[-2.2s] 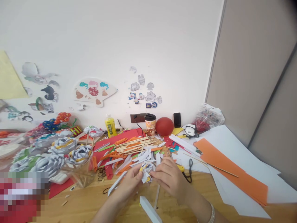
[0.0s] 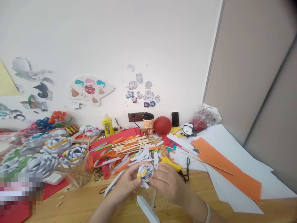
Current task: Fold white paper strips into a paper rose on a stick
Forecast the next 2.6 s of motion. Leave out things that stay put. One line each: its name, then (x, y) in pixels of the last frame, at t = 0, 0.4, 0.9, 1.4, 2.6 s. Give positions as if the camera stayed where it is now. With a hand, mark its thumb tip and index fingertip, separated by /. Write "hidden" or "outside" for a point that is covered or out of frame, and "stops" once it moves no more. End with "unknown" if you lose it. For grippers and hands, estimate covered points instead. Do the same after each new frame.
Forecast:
white and yellow paper rose on a stick: (145, 173) (146, 176) (146, 179) (147, 180) (143, 168)
left hand: (141, 179)/(148, 162) (142, 184)/(150, 162) (145, 189)/(153, 166) (147, 189)/(155, 167) (149, 173)/(145, 153)
right hand: (152, 182)/(149, 184) (155, 179)/(149, 177) (153, 177)/(152, 180) (152, 177)/(153, 176) (150, 174)/(147, 156)

